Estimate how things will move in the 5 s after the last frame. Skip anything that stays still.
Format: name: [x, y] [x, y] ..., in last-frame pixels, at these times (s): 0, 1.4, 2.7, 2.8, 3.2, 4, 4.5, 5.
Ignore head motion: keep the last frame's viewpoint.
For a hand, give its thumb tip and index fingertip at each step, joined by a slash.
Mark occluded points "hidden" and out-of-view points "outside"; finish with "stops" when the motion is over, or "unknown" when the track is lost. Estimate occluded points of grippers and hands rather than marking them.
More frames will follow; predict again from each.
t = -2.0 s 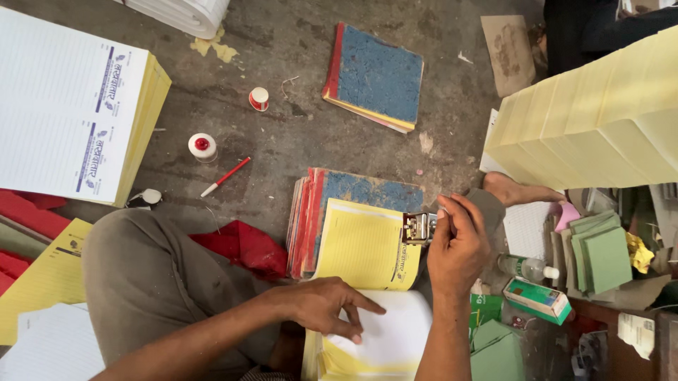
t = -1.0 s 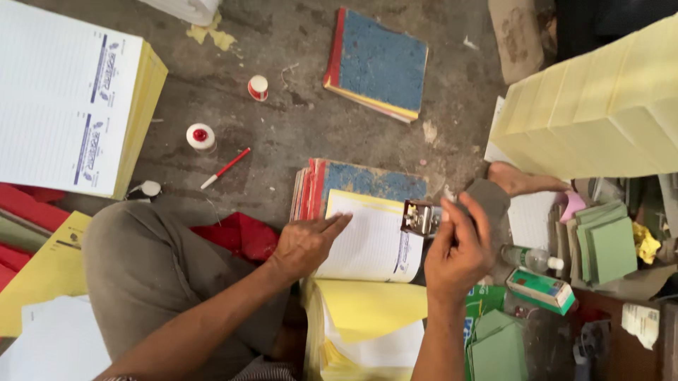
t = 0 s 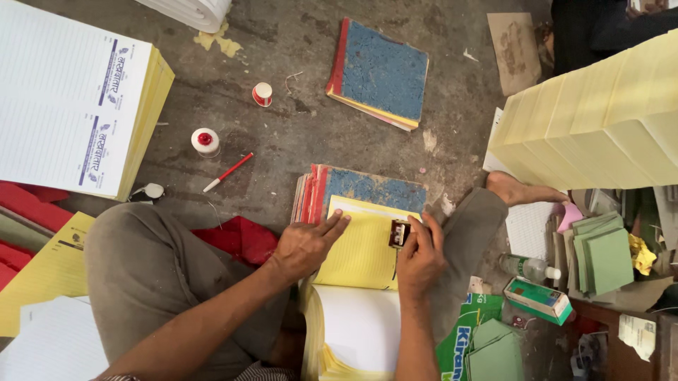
metal numbering stamp: [405, 235] [418, 232] [452, 221] [473, 224] [437, 235] [435, 244] stops
pad of white and yellow receipt pages: [362, 288] [364, 288] [365, 278] [368, 282] [381, 289] [357, 275] [358, 277] [360, 281]
left hand: [332, 232]/[345, 212] [326, 241]/[345, 218] [329, 231]/[343, 208] [324, 233]/[343, 212] [337, 240]/[352, 224] [297, 265]/[296, 220] [299, 265]/[308, 228] [301, 258]/[307, 221]
right hand: [421, 221]/[419, 208] [441, 221]/[439, 205] [479, 225]/[482, 212] [493, 224]/[498, 214] [439, 227]/[442, 218] [397, 253]/[403, 232] stops

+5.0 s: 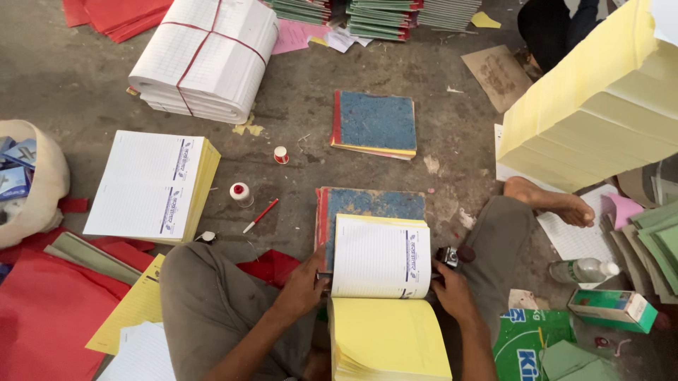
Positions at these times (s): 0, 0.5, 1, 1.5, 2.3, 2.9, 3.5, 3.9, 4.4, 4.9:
metal numbering stamp: [453, 255] [453, 255] [453, 255] [453, 255] [453, 255] [453, 255] [453, 255] [457, 255] [429, 228] [401, 232]
pad of white and yellow receipt pages: [381, 297] [378, 298] [380, 293] [382, 301] [384, 284] [386, 271] [382, 275] [381, 290] [374, 292] [358, 278]
left hand: [323, 278]/[321, 242] [322, 274]/[321, 243] [319, 265]/[318, 231] [347, 261]/[347, 234] [358, 242]/[350, 223] [366, 223]/[357, 233] [366, 228]/[359, 235] [329, 244]/[329, 230] [340, 254]/[352, 233] [337, 248]/[348, 228]
right hand: [433, 281]/[431, 258] [432, 277]/[429, 260] [439, 263]/[446, 242] [353, 260]/[377, 227] [359, 288]/[381, 249] [364, 278]/[372, 255] [380, 266]/[381, 254] [460, 251]/[465, 238] [444, 223]/[444, 214] [414, 225]/[414, 214]

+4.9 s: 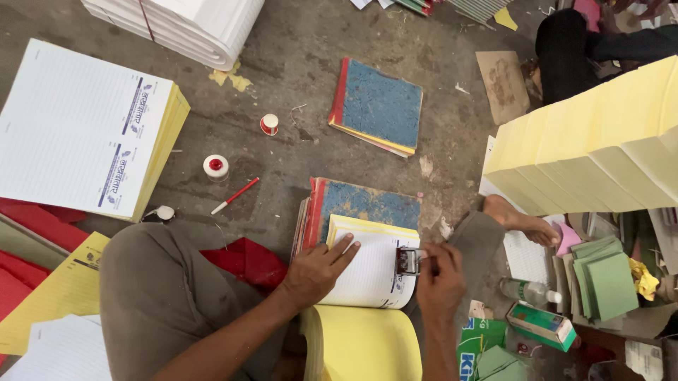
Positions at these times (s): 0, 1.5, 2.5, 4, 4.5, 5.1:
metal numbering stamp: [413, 260] [426, 245] [409, 253] [427, 247] [418, 246] [416, 245]
left hand: [336, 263]/[353, 244] [352, 342]/[376, 328] [337, 256]/[350, 239] [360, 315]/[376, 301] [347, 278]/[364, 260] [360, 308]/[374, 291]
right hand: [427, 254]/[429, 243] [444, 236]/[447, 226] [420, 242]/[420, 228] [446, 237]/[448, 225] [434, 240]/[434, 227] [435, 240]/[435, 226]

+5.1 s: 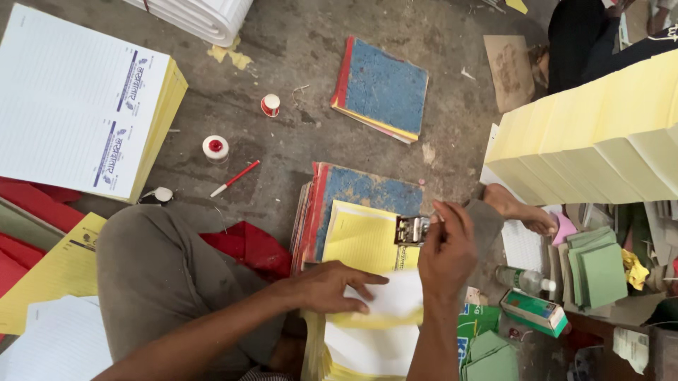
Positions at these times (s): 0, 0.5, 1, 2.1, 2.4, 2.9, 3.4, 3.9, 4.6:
metal numbering stamp: [416, 231] [411, 232] [412, 233] [425, 240] [405, 246] [403, 242] [407, 244] [406, 243] [422, 233]
left hand: [358, 291]/[373, 275] [359, 288]/[375, 260] [363, 296]/[379, 267] [347, 284]/[367, 270] [346, 250]/[354, 228] [338, 246]/[350, 226] [344, 248]/[355, 224] [333, 245]/[353, 224] [355, 284]/[372, 265]
right hand: [436, 226]/[438, 212] [433, 226]/[434, 213] [434, 226]/[437, 213] [445, 227]/[446, 213] [421, 233]/[422, 218] [419, 230]/[418, 215] [422, 231]/[422, 216] [421, 231]/[419, 216] [442, 229]/[443, 217]

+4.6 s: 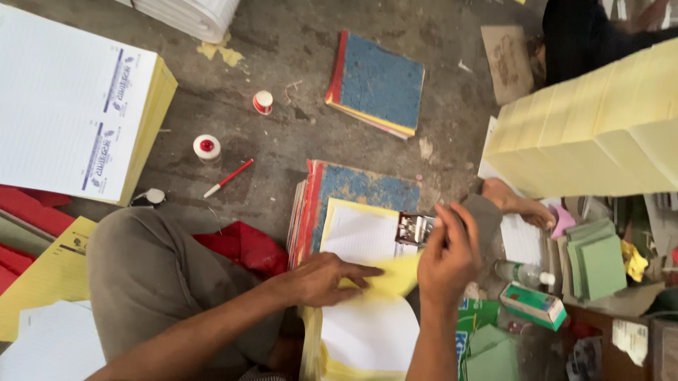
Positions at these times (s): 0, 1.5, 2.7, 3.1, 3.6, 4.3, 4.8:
metal numbering stamp: [418, 230] [404, 243] [411, 241] [415, 232] [411, 231] [405, 241] [419, 239]
left hand: [351, 281]/[369, 262] [339, 244]/[350, 221] [354, 266]/[362, 234] [351, 289]/[373, 272] [356, 291]/[373, 260] [340, 253]/[351, 228] [356, 278]/[363, 249]
right hand: [439, 226]/[440, 214] [420, 229]/[419, 214] [429, 230]/[429, 216] [436, 230]/[437, 217] [433, 229]/[432, 215] [422, 233]/[420, 218] [437, 228]/[438, 214]

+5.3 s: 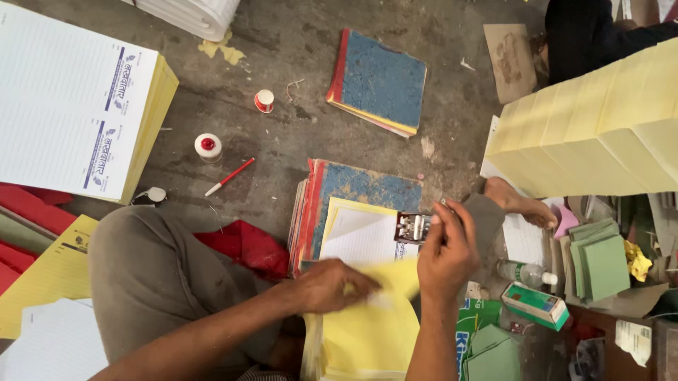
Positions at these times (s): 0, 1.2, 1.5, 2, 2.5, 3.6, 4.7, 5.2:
metal numbering stamp: [417, 229] [465, 238] [440, 230] [398, 229] [401, 229] [394, 238] [393, 230] [393, 230]
pad of white and yellow receipt pages: [364, 289] [359, 279] [356, 286] [353, 282] [358, 281] [359, 271] [368, 260] [368, 273]
left hand: [359, 292]/[374, 281] [342, 307]/[346, 293] [329, 211]/[327, 201] [327, 230]/[341, 212] [331, 229]/[343, 211] [305, 219]/[310, 215] [358, 193]/[336, 187] [357, 201]/[345, 210]
right hand: [439, 225]/[438, 210] [496, 237]/[505, 225] [463, 220]/[468, 207] [417, 215]/[413, 200] [416, 219]/[411, 203] [406, 232]/[409, 220] [346, 252]/[346, 232] [351, 250]/[345, 251]

